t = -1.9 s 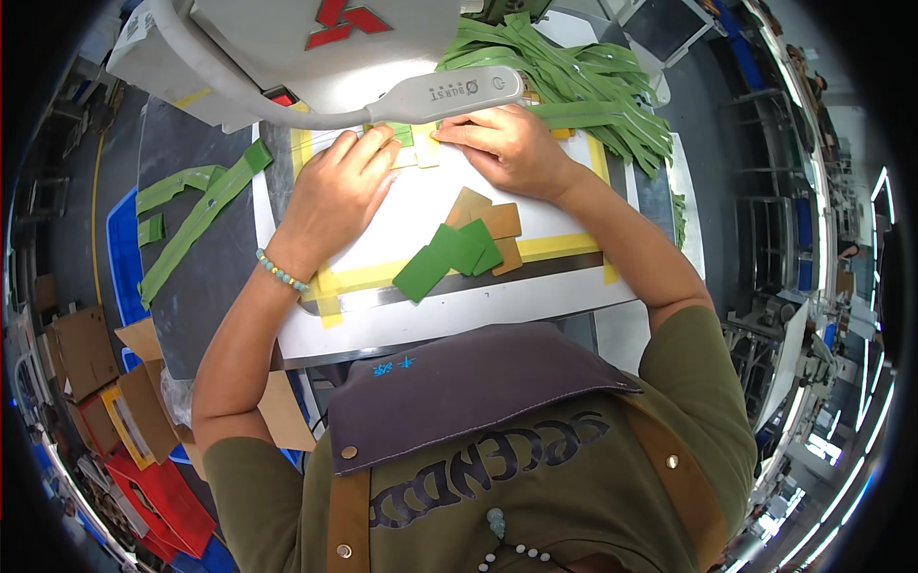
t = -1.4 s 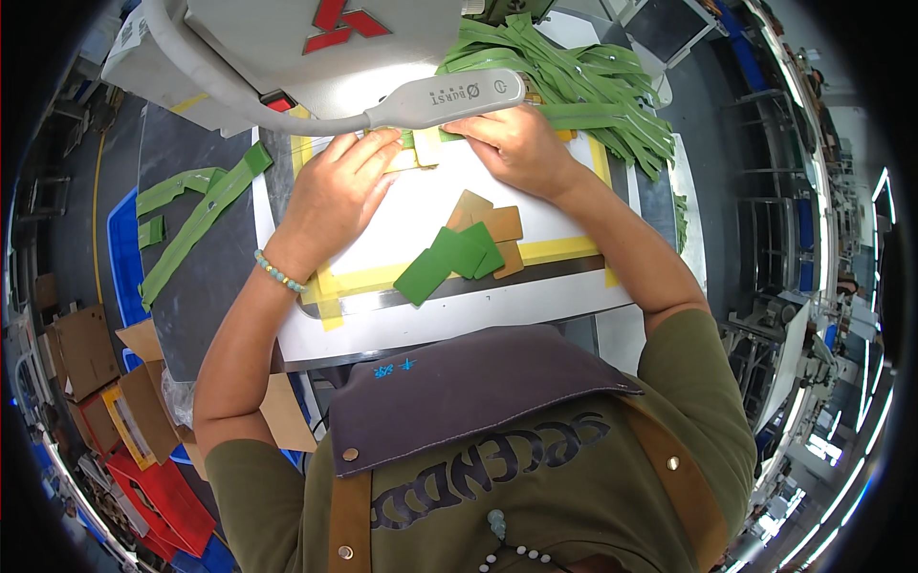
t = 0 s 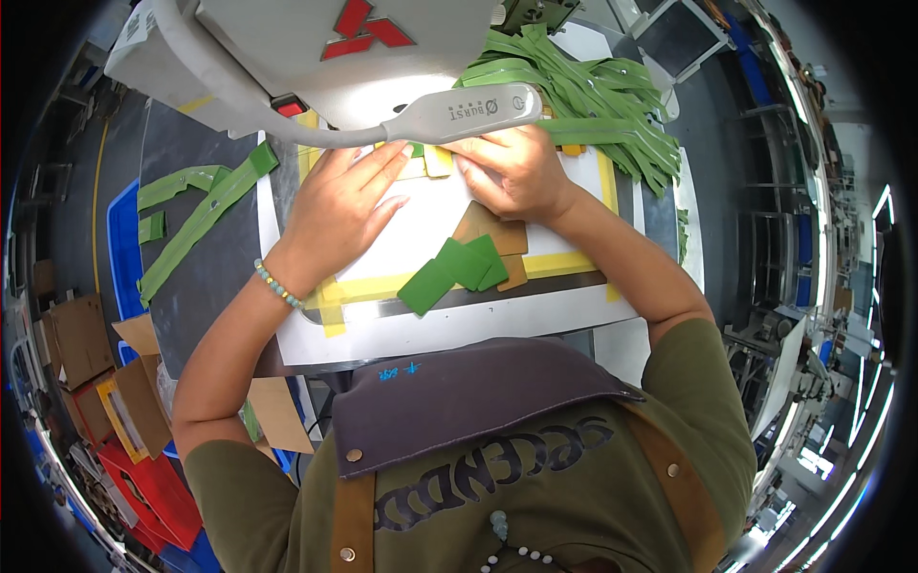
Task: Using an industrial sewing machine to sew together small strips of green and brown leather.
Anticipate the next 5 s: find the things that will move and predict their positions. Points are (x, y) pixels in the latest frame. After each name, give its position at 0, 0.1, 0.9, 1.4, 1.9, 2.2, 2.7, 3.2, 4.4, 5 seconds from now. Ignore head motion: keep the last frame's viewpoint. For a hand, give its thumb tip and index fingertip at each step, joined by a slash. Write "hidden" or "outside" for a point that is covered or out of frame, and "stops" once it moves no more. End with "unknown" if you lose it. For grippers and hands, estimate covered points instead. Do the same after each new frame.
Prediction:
left hand: (397, 200)/(404, 153) (398, 197)/(405, 153) (409, 197)/(409, 155) (409, 196)/(403, 159) (376, 196)/(380, 160) (386, 202)/(389, 162) (398, 198)/(398, 159) (400, 201)/(402, 161) (393, 192)/(414, 164) (390, 186)/(406, 163)
right hand: (467, 165)/(443, 143) (462, 173)/(436, 154) (443, 181)/(459, 147) (443, 202)/(435, 160) (435, 208)/(420, 158) (437, 209)/(420, 160) (445, 187)/(431, 160) (437, 188)/(424, 156) (446, 180)/(443, 165) (448, 175)/(444, 164)

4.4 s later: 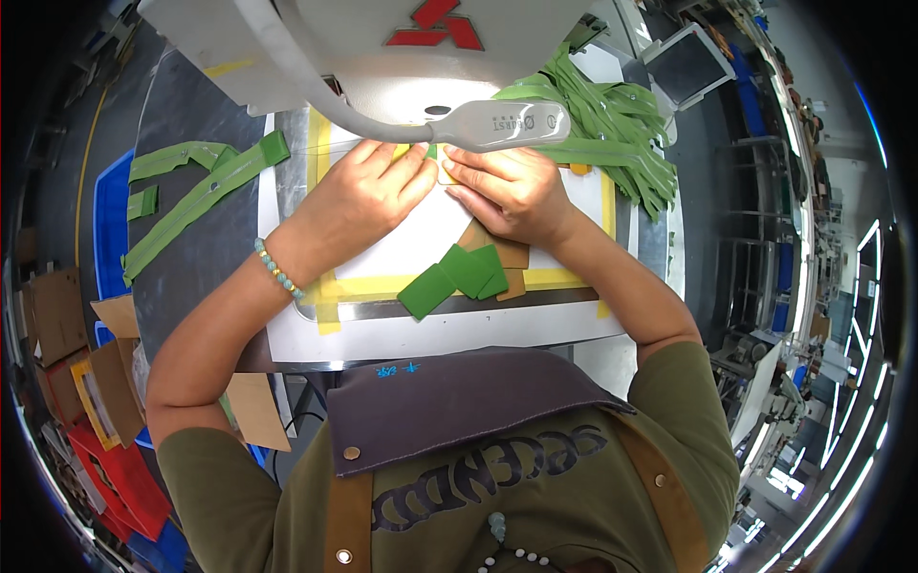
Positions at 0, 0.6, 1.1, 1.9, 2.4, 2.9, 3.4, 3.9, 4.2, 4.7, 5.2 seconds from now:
green zipper strip: (577, 150) (575, 148) (576, 147) (596, 151) (574, 147) (597, 185) (319, 297) (276, 273) (296, 262) (195, 168) (198, 170)
left hand: (401, 192)/(426, 166) (398, 186)/(418, 165) (395, 185)/(421, 161) (384, 177)/(406, 146) (354, 158)/(352, 139) (367, 172)/(375, 141) (323, 167)/(362, 160) (311, 156)/(368, 170) (309, 148)/(357, 161) (141, 154)/(154, 139) (89, 205)/(75, 203)
right hand: (455, 186)/(454, 170) (458, 181)/(455, 170) (455, 181)/(453, 167) (452, 169)/(448, 149) (460, 162)/(456, 147) (470, 158)/(478, 151) (424, 358)/(409, 326) (421, 203)/(404, 171) (454, 153)/(451, 136) (509, 236)/(505, 227) (464, 295)/(463, 259)

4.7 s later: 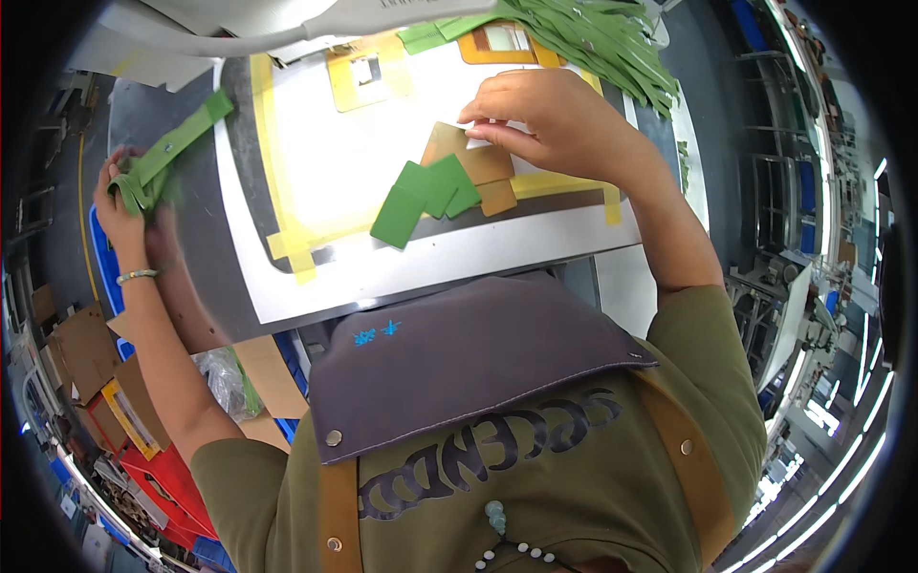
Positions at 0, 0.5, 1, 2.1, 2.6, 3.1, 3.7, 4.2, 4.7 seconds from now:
tan leather patch: (489, 165) (489, 165) (489, 165) (409, 125) (323, 116) (337, 129) (369, 68) stops
green leather patch: (427, 188) (453, 179) stops
left hand: (118, 164)/(127, 148) (80, 224)/(67, 228) (404, 233)/(405, 144) (414, 153)/(412, 109) (314, 129)/(314, 108) (314, 168)/(325, 136) (330, 109)/(348, 85) stops
right hand: (477, 134)/(473, 127) (443, 209)/(433, 169) (492, 198)/(484, 129) (441, 124)/(437, 115) (413, 121)/(403, 108) (401, 125)/(382, 82) (417, 89)/(407, 76) (404, 108)/(387, 79) (395, 114)/(387, 81)

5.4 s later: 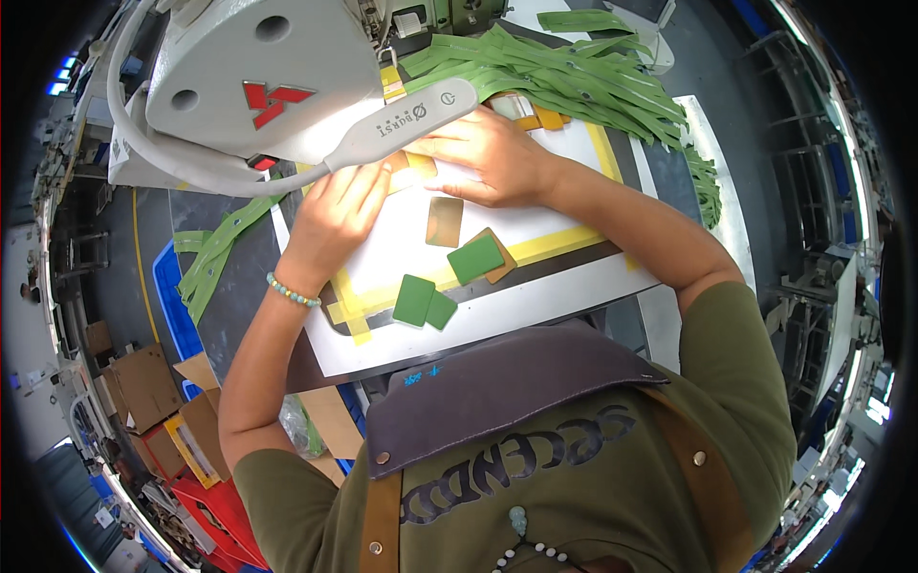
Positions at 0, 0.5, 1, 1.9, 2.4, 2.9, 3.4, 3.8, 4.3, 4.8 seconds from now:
green zipper strip: (581, 20) (581, 20) (581, 20) (581, 20) (581, 20) (581, 20) (581, 20) (560, 27) (703, 23) (436, 40)
tan leather patch: (396, 162) (381, 181) (392, 178) (390, 164) stops
bunch of green zipper strips: (556, 74) (556, 74) (556, 74) (556, 74) (556, 74) (539, 72) (594, 60) (550, 66) stops
right hand: (428, 198)/(412, 154) (421, 206)/(398, 172) (430, 191)/(410, 165) (547, 54)/(545, 48) (557, 51)/(554, 48) (525, 67)/(530, 60) (456, 64)/(464, 57) (564, 25)/(560, 13) outside (443, 36)/(434, 31)

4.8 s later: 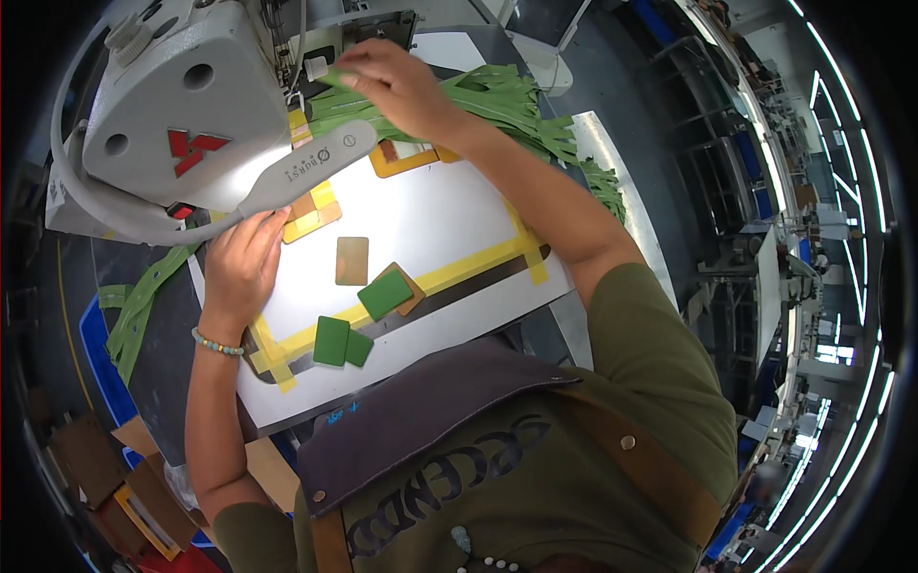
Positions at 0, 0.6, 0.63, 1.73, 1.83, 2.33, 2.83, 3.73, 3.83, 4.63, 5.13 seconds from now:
green zipper strip: (344, 80) (370, 179) (372, 183) (367, 173) (367, 171) (370, 172) (362, 177) (368, 173) (368, 173) (349, 187) (418, 149)
tan leather patch: (301, 206) hidden hidden (287, 200) (285, 200) (285, 197) (285, 194) (285, 194) (283, 194) (285, 200) (291, 211)
left hand: (275, 235)/(284, 208) (322, 206)/(328, 185) (324, 202)/(330, 184) (298, 247)/(299, 219) (304, 247)/(304, 215) (305, 242)/(304, 215) (305, 240)/(302, 216) (305, 242)/(301, 217) (304, 242)/(300, 218) (305, 242)/(302, 216) (281, 256)/(280, 224)
right hand: (351, 75)/(343, 70) (367, 159)/(350, 154) (359, 169)/(345, 166) (392, 151)/(411, 153) (390, 150)/(412, 153) (360, 127)/(348, 106) (349, 142)/(344, 128) (324, 114)/(310, 110) (317, 117)/(298, 98) (365, 185)/(342, 181) (346, 243)/(314, 209)

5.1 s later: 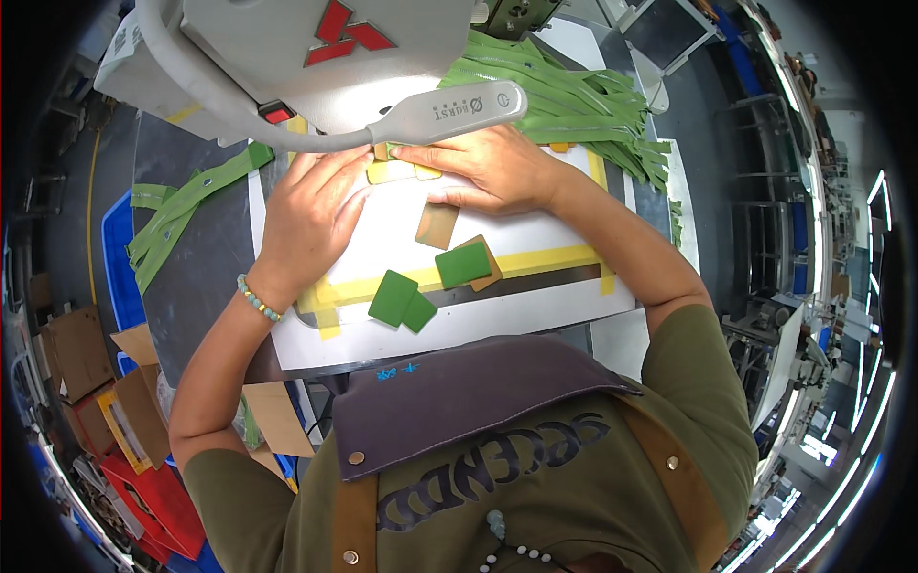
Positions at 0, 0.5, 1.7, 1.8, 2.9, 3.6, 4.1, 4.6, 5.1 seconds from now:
green zipper strip: (536, 129) (538, 130) (540, 131) (540, 130) (549, 129) (555, 124) (573, 125) (549, 123) (563, 129)
left hand: (357, 194)/(367, 160) (379, 207)/(386, 157) (374, 193)/(388, 159) (378, 194)/(391, 162) (365, 190)/(395, 161) (368, 189)/(392, 159) (360, 183)/(386, 157) (343, 178)/(343, 158) (336, 155)/(331, 138)
right hand: (432, 199)/(404, 155) (429, 192)/(410, 161) (429, 183)/(420, 161) (429, 182)/(419, 158) (446, 178)/(427, 161) (444, 172)/(424, 157) (439, 172)/(423, 148) (435, 175)/(428, 153) (448, 134)/(454, 124)

